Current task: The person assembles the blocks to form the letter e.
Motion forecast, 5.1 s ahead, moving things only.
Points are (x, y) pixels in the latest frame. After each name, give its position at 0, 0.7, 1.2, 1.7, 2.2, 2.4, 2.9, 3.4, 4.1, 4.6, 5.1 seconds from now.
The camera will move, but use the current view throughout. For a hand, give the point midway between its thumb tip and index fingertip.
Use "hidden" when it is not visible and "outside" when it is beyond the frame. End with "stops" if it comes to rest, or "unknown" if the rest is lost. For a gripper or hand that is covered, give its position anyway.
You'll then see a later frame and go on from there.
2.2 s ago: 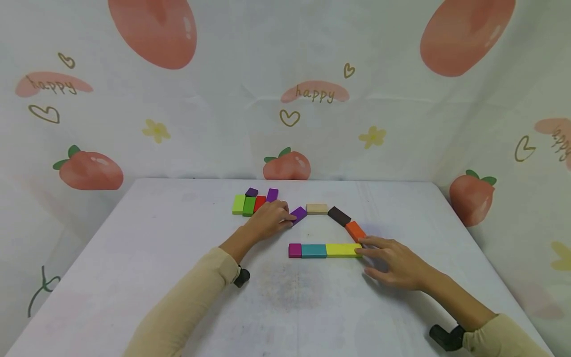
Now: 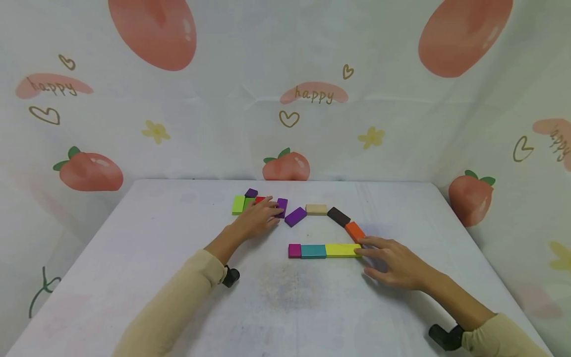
purple rectangular block: (281, 207) (278, 218) (277, 224) (277, 229) (280, 235) stops
red rectangular block: (259, 199) (259, 199) (259, 199) (259, 199) (259, 199) (259, 199) (259, 199) (259, 199) (259, 199) (261, 205) (260, 212)
left hand: (278, 218) (274, 229) (273, 226) (272, 232) (276, 237) (278, 238) (280, 238) (281, 238) (258, 204) (257, 207) (256, 215)

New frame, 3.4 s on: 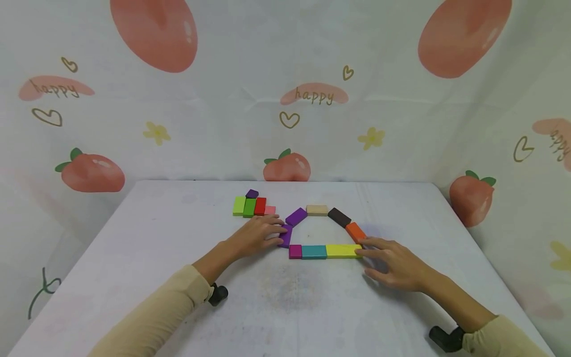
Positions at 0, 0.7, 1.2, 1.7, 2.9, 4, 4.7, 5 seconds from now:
red rectangular block: (260, 206) (260, 206) (262, 206) (260, 212) (259, 238) (271, 257) (281, 261) (284, 261)
left hand: (282, 239) (259, 205) (257, 208) (257, 216) (253, 245) (267, 267) (275, 270) (278, 270)

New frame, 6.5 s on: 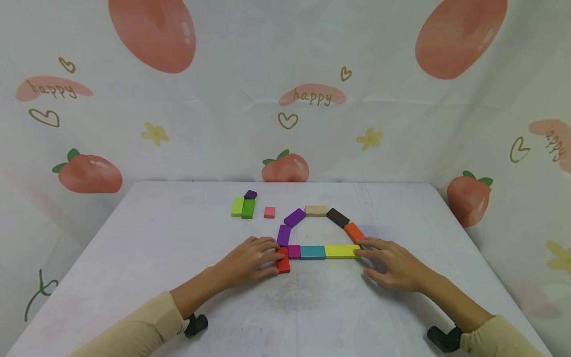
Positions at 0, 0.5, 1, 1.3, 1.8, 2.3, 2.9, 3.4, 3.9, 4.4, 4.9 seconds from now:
green rectangular block: (248, 208) (248, 208) (248, 208) (248, 208) (249, 208) (250, 216) (251, 227) (255, 232) (276, 253) (290, 277) (291, 288)
left hand: (278, 268) (278, 267) (267, 247) (248, 224) (245, 210) (247, 221) (248, 233) (251, 240) (272, 260) (288, 286) (289, 299)

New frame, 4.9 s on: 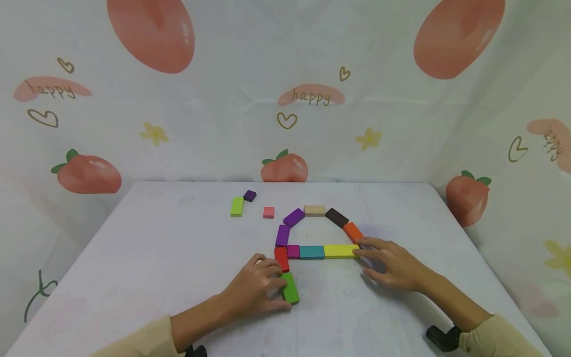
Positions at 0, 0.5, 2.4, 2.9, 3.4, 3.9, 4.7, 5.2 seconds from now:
lime rectangular block: (236, 206) (236, 206) (236, 206) (236, 206) (236, 206) (239, 206) (241, 214) (257, 221)
left hand: (288, 299) (285, 296) (291, 289) (259, 222) (233, 201) (232, 205) (235, 221) (252, 228)

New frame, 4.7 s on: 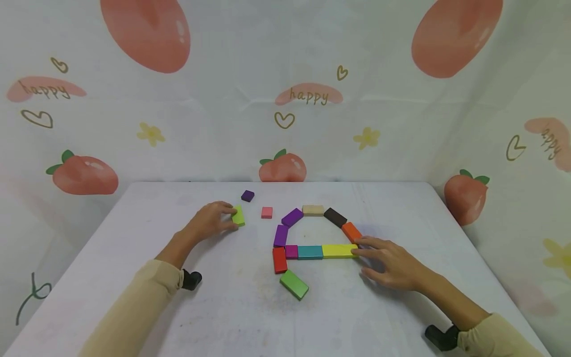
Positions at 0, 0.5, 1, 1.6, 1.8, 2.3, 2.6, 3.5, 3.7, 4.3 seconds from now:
lime rectangular block: (238, 215) (254, 222) (285, 246) (312, 280) (318, 287) (321, 299) (326, 304) (329, 306) (330, 305) (328, 300)
left hand: (233, 221) (250, 228) (282, 252) (310, 288) (316, 295) (320, 307) (321, 310) (325, 330) (328, 331) (329, 333)

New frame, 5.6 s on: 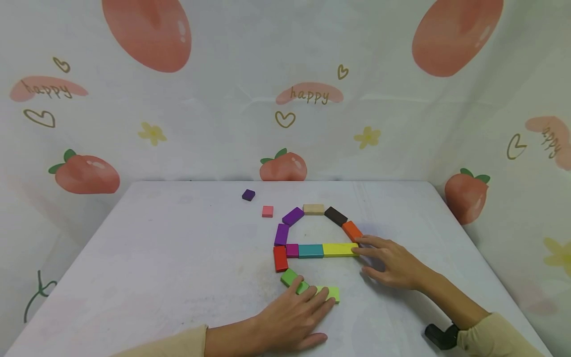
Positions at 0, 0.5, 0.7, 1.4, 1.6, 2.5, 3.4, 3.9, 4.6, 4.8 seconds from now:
small pink square block: (268, 211) (268, 211) (268, 211) (268, 211) (268, 211) (268, 211) (322, 242) (346, 279) (350, 295) (350, 295)
left hand: (330, 323) (330, 323) (330, 319) (278, 219) (266, 206) (264, 205) (321, 236) (347, 272) (353, 291) (352, 290)

